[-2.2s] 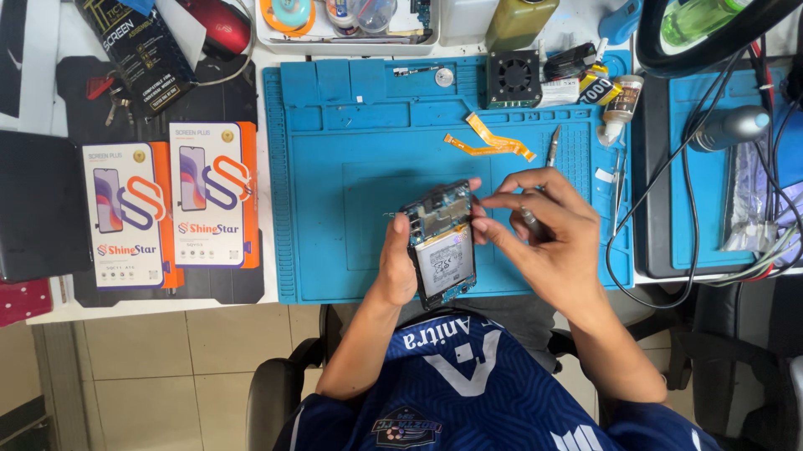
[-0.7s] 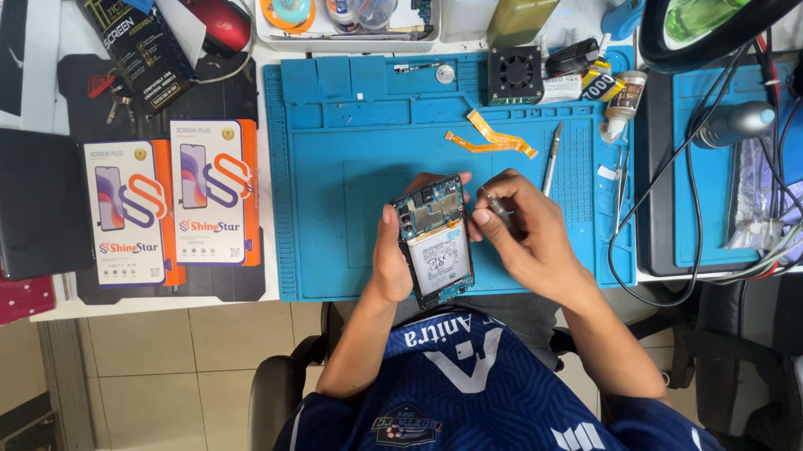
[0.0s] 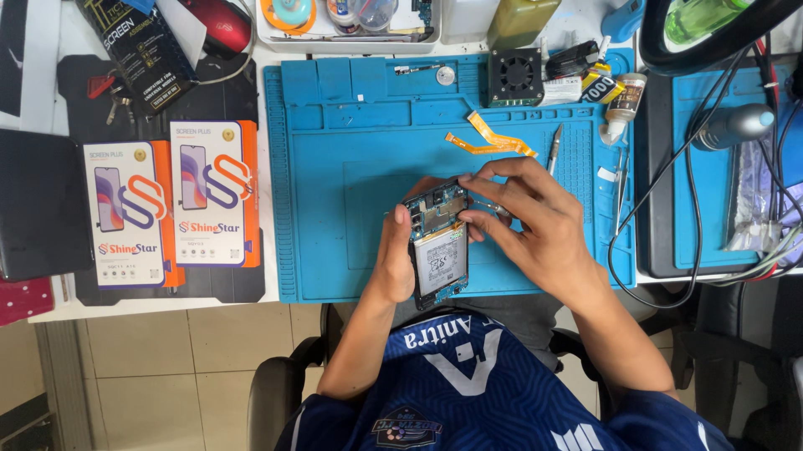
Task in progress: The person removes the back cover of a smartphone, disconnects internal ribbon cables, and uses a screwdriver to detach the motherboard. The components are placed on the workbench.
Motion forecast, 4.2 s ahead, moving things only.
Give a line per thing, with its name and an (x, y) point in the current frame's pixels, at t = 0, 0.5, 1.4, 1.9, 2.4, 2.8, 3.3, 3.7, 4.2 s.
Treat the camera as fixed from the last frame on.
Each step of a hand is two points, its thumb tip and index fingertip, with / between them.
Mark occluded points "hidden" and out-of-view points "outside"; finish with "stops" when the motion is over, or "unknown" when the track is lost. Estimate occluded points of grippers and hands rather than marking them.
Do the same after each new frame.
opened black smartphone with white battery: (438, 244) (441, 248) (434, 248) (415, 224) (458, 213) (454, 228) (441, 224) stops
phone motherboard with metal shields: (437, 209) (447, 212) (448, 238) (486, 230) (513, 210) (498, 208) (460, 217) (449, 217) (434, 212)
silver screwdriver with red cap: (492, 207) (501, 198) (507, 221) (559, 211) (585, 191) (565, 182) (523, 193) (504, 191) (473, 186)
small teal charging port board: (447, 292) (442, 295) (445, 296) (448, 272) (511, 247) (497, 232) hidden hidden hidden
left hand: (394, 206)/(462, 189) (405, 207)/(467, 190) (391, 190)/(454, 178) (342, 188)/(424, 149) (406, 231)/(399, 142) (433, 274)/(407, 178) (414, 259)/(387, 178) (415, 260)/(386, 180) (418, 269)/(384, 186)
right hand: (465, 218)/(466, 180) (467, 222)/(476, 187) (480, 227)/(484, 219) (509, 227)/(520, 209) (541, 199)/(542, 191) (526, 195)/(524, 186) (488, 201)/(482, 193) (477, 199)/(468, 194) (453, 197)/(443, 191)

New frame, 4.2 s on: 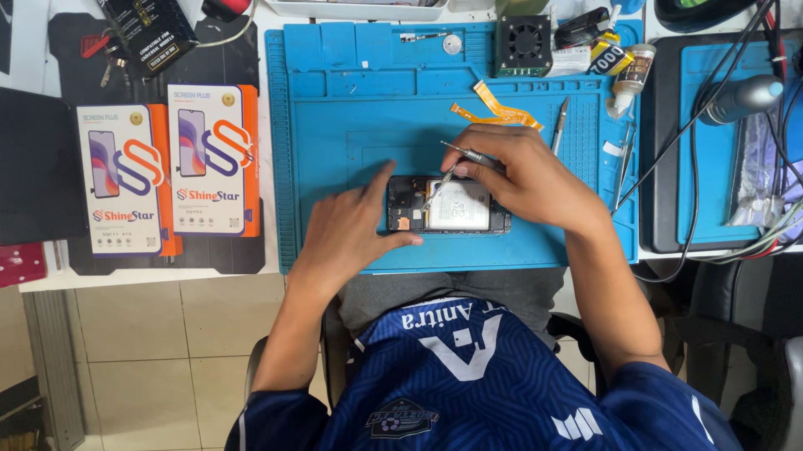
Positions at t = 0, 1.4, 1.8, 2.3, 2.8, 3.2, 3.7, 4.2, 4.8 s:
phone motherboard with metal shields: (440, 185) (509, 137) (499, 155) (459, 172) (430, 174) (422, 185) (432, 192) stops
silver screwdriver with red cap: (481, 159) (552, 129) (549, 138) (565, 177) (527, 223) (534, 223) (549, 191) (542, 184) (552, 180)
left hand: (421, 246)/(388, 161) (438, 250)/(446, 166) (476, 204)/(458, 124) (459, 203)/(475, 137) (433, 212)/(437, 129) (443, 221)/(430, 145) (450, 227)/(439, 160) stops
right hand: (460, 170)/(450, 164) (537, 137)/(528, 120) (527, 144)/(514, 130) (514, 179)/(529, 162) (496, 216)/(512, 203) (498, 216)/(514, 209) (517, 189)/(524, 184) (541, 193)/(529, 176) (559, 199)/(525, 177)

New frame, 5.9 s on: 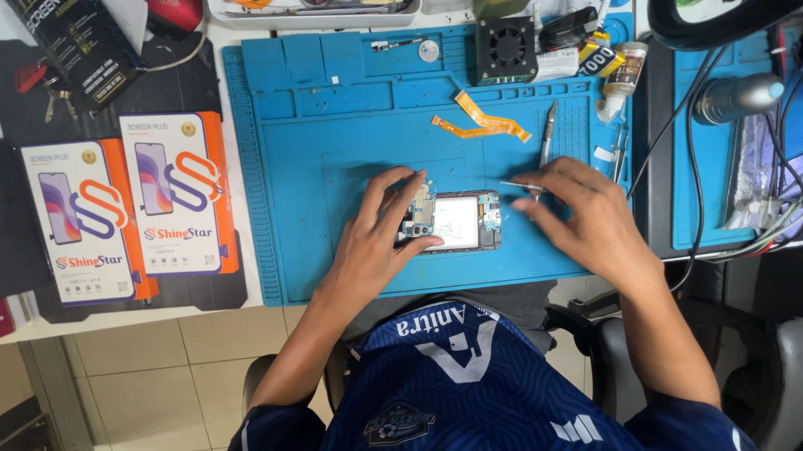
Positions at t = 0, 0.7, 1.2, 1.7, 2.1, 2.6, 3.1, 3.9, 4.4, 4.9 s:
phone motherboard with metal shields: (418, 210) (417, 212) (418, 213) (419, 218) (417, 223) stops
silver screwdriver with red cap: (532, 188) (521, 199) (532, 198) (519, 224) (507, 210) (497, 214) (494, 212) (510, 214) (514, 210) (513, 207)
small teal charging port board: (491, 214) (491, 214) (491, 214) (487, 207) (480, 205) (473, 203) (472, 203) (479, 203) stops
left hand: (439, 244)/(422, 177) (438, 246)/(420, 176) (438, 247)/(421, 177) (440, 254)/(421, 183) (440, 260)/(420, 188) (438, 263)/(422, 197) stops
right hand: (518, 208)/(519, 182) (498, 206)/(493, 189) (505, 213)/(519, 193) (490, 225)/(507, 223) (479, 222)/(500, 217) (475, 222)/(498, 207) (470, 222)/(495, 212) (477, 224)/(502, 214) stops

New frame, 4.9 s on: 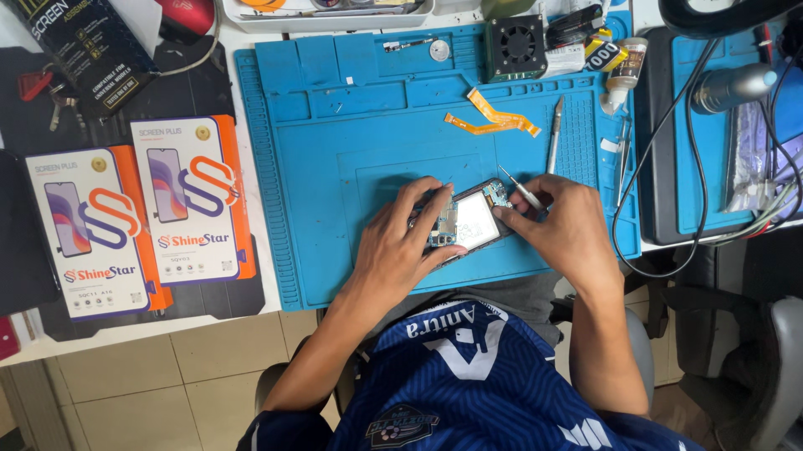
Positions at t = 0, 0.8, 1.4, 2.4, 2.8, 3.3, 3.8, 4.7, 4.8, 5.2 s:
silver screwdriver with red cap: (529, 198) (596, 171) (571, 170) stops
curved metal tweezers: (624, 162) (624, 162) (624, 162) (542, 237) (528, 239) (526, 239) (524, 238) (532, 243) (539, 244) (530, 171)
right hand: (501, 213)/(522, 203) (583, 184)/(589, 154) (559, 171)/(578, 154) (534, 246)/(536, 229) (518, 247)/(523, 230) (517, 247)/(521, 231) (515, 243)/(522, 231) (525, 255)/(525, 236) (534, 253)/(529, 229) (538, 197)/(503, 172)

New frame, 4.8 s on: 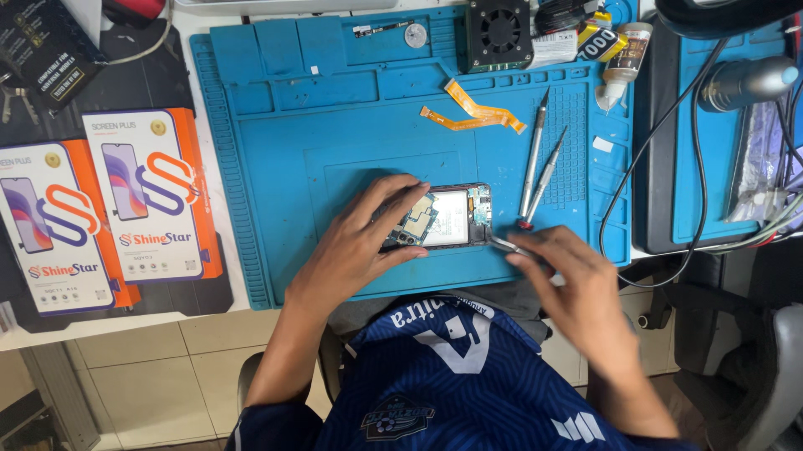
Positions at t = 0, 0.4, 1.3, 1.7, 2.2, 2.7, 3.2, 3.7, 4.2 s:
curved metal tweezers: (518, 251) (514, 171) (509, 170) (509, 171) (494, 182) (493, 180) (491, 181) (494, 182) (507, 173)
right hand: (515, 258)/(511, 232) (524, 197)/(486, 170) (528, 197)/(481, 176) (528, 197)/(482, 177) (528, 192)/(483, 175) (524, 190)/(482, 175) (521, 189)/(484, 176) (519, 190)/(484, 175) (534, 193)/(487, 180)

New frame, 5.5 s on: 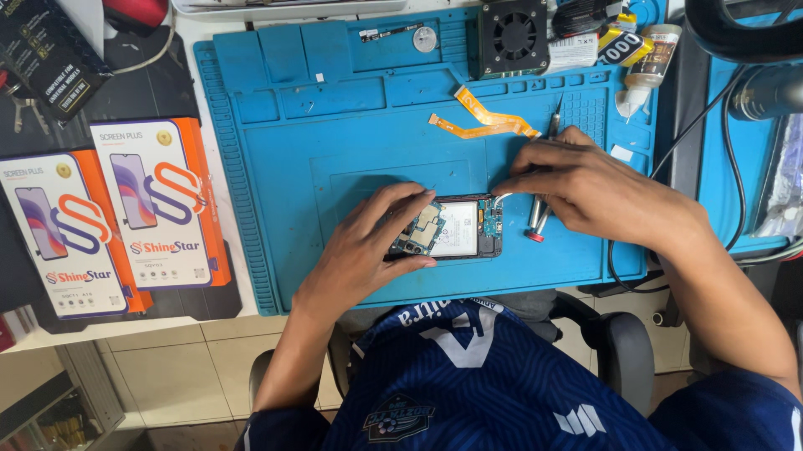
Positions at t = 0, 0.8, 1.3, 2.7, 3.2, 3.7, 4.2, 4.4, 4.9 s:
phone motherboard with metal shields: (423, 229) (423, 229) (423, 226) (421, 228) (423, 231) (425, 229) (423, 237) (421, 247) (378, 144)
curved metal tweezers: (511, 192) (514, 194) (514, 215) (542, 184) (552, 170) (553, 184) (538, 200) (532, 206) (535, 100)
small teal charging port board: (493, 219) (491, 217) (490, 214) (519, 185) (526, 179) (535, 191) (526, 208) (522, 213) (508, 109)
left hand: (434, 272)/(430, 194) (434, 271)/(430, 192) (433, 268)/(429, 192) (433, 270)/(430, 194) (435, 266)/(430, 194) (440, 264)/(441, 201) (439, 271)/(440, 206) (439, 283)/(435, 217) (394, 187)/(367, 107)
right hand: (548, 200)/(498, 192) (533, 206)/(501, 194) (501, 236)/(493, 197) (522, 200)/(510, 176) (520, 193)/(521, 177) (534, 202)/(536, 184) (520, 221)/(529, 202) (518, 227)/(522, 206) (501, 128)/(508, 113)

